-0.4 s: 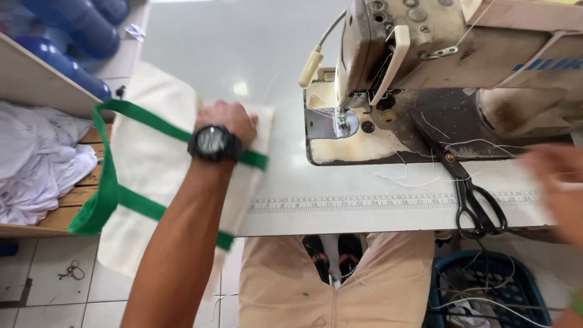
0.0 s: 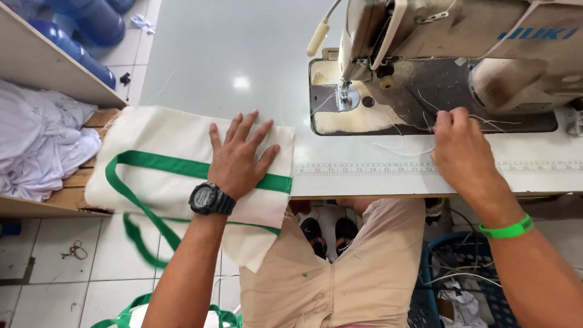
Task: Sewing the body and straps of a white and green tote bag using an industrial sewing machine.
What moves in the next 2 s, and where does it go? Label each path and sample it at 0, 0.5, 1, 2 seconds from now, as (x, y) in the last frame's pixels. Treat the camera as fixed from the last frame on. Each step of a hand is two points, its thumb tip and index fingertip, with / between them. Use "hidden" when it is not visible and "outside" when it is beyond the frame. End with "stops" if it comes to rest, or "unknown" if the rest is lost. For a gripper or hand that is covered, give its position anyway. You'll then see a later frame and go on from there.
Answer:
white tote bag with green straps: (189, 182) (185, 157) (178, 154) (225, 156)
black scissors: (441, 135) (392, 165) (370, 132) (419, 167)
left hand: (276, 148)/(270, 122) (273, 147)/(262, 134) (276, 156)/(267, 126) (286, 167)/(292, 143)
right hand: (443, 138)/(440, 122) (348, 157)/(348, 152) (324, 119)/(328, 113) (371, 153)/(372, 132)

